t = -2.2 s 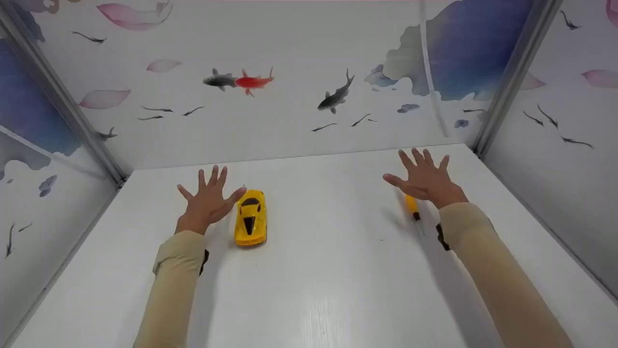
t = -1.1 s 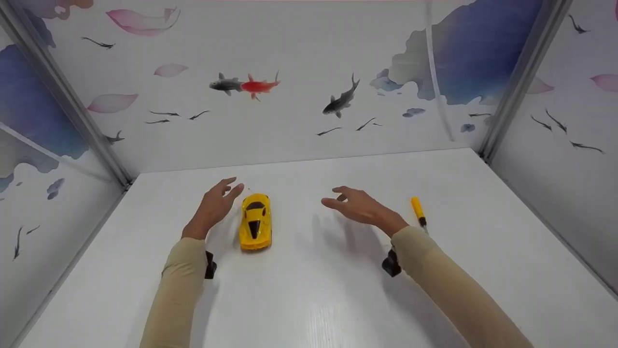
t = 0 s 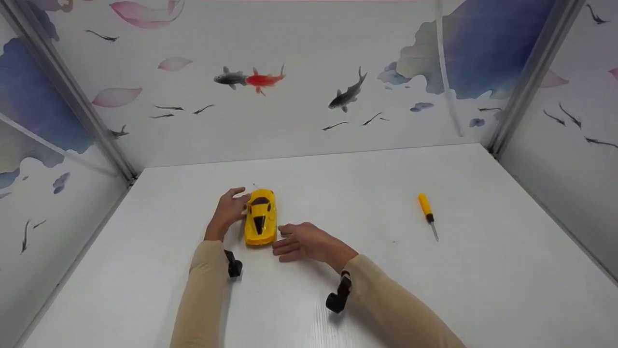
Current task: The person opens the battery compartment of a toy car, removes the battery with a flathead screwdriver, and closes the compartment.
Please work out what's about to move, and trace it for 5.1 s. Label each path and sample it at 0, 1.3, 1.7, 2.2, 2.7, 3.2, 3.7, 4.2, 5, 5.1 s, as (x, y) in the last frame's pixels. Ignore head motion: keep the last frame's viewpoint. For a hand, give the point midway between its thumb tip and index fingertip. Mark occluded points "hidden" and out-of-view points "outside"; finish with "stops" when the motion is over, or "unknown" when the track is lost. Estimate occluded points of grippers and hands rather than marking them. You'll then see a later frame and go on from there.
yellow toy car: (261, 217) (271, 217) (280, 215) (290, 218) (301, 215) (318, 211) (334, 207) (341, 207) stops
left hand: (253, 192) (257, 194) (261, 194) (270, 196) (275, 202) (288, 203) (300, 203) (306, 202) stops
right hand: (285, 232) (292, 235) (303, 234) (316, 232) (335, 222) (358, 206) (375, 198) (382, 197) stops

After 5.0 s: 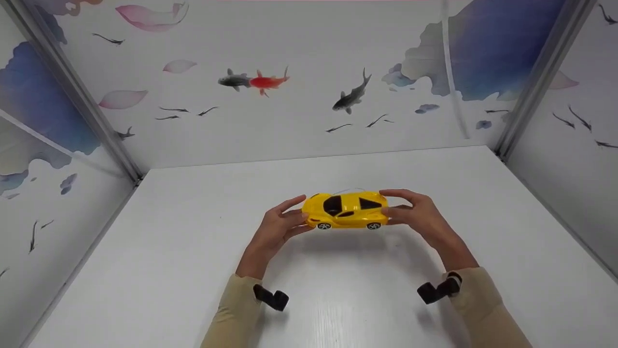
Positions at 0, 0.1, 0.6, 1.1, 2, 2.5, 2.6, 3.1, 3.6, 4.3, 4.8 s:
yellow toy car: (346, 211) (345, 209) (343, 204) (344, 201) (346, 199) (347, 198) (346, 198) (345, 199) (344, 200) (342, 200) (340, 207)
right hand: (384, 202) (384, 204) (382, 207) (384, 204) (385, 201) (386, 201) (386, 200) (386, 193) (385, 189) (383, 191) (380, 195)

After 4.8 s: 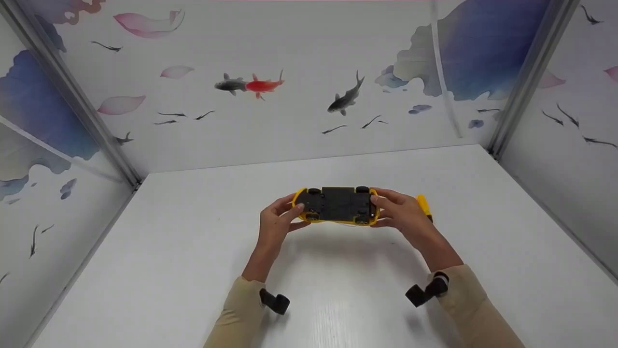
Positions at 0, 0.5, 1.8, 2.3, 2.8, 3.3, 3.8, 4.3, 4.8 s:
yellow toy car: (336, 206) (335, 206) (333, 217) (337, 224) (338, 223) (343, 229) (341, 230) (341, 234) (342, 238)
black battery cover: (335, 204) (335, 203) (332, 214) (336, 221) (337, 221) (341, 226) (339, 227) (339, 231) (340, 235)
left hand: (306, 201) (302, 200) (309, 197) (314, 199) (318, 200) (327, 202) (326, 205) (327, 209) (329, 215)
right hand: (374, 193) (372, 198) (357, 223) (358, 229) (358, 226) (362, 227) (357, 221) (349, 224) (350, 227)

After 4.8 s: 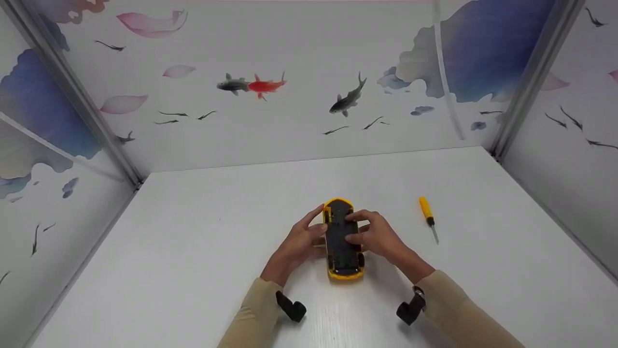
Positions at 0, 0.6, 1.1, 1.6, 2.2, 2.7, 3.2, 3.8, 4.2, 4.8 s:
black battery cover: (341, 236) (338, 238) (338, 236) (339, 235) (357, 214) (378, 203) (387, 206) (388, 210) stops
right hand: (351, 229) (350, 232) (352, 226) (355, 224) (374, 204) (395, 195) (404, 199) (404, 202) (404, 205) (410, 198)

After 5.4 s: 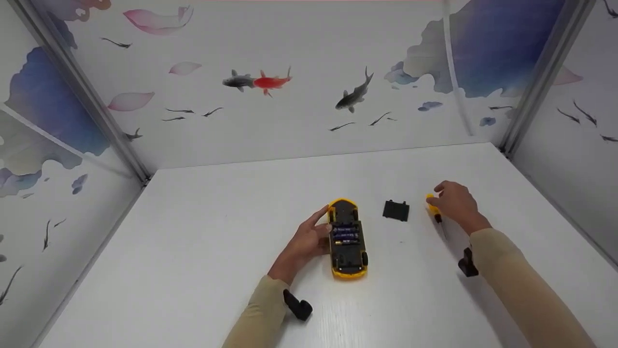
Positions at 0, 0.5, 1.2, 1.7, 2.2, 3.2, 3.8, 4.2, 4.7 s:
yellow-handled screwdriver: (436, 213) (434, 209) (434, 197) (422, 184) (401, 187) (379, 194) (383, 204) (381, 208) (380, 208)
right hand: (435, 197) (436, 202) (438, 185) (429, 168) (409, 168) (387, 183) (390, 195) (388, 200) (384, 202)

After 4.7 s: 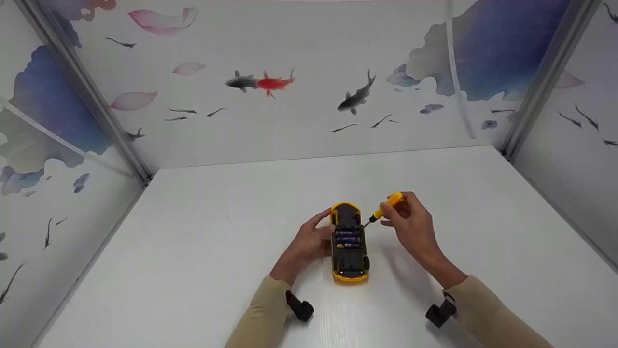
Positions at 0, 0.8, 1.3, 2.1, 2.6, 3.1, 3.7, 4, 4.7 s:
yellow-handled screwdriver: (382, 210) (369, 209) (376, 208) (389, 214) (385, 210) (381, 212) (373, 214) (378, 214) (381, 216)
right hand: (386, 203) (370, 208) (379, 203) (397, 206) (390, 204) (385, 207) (375, 211) (381, 209) (385, 210)

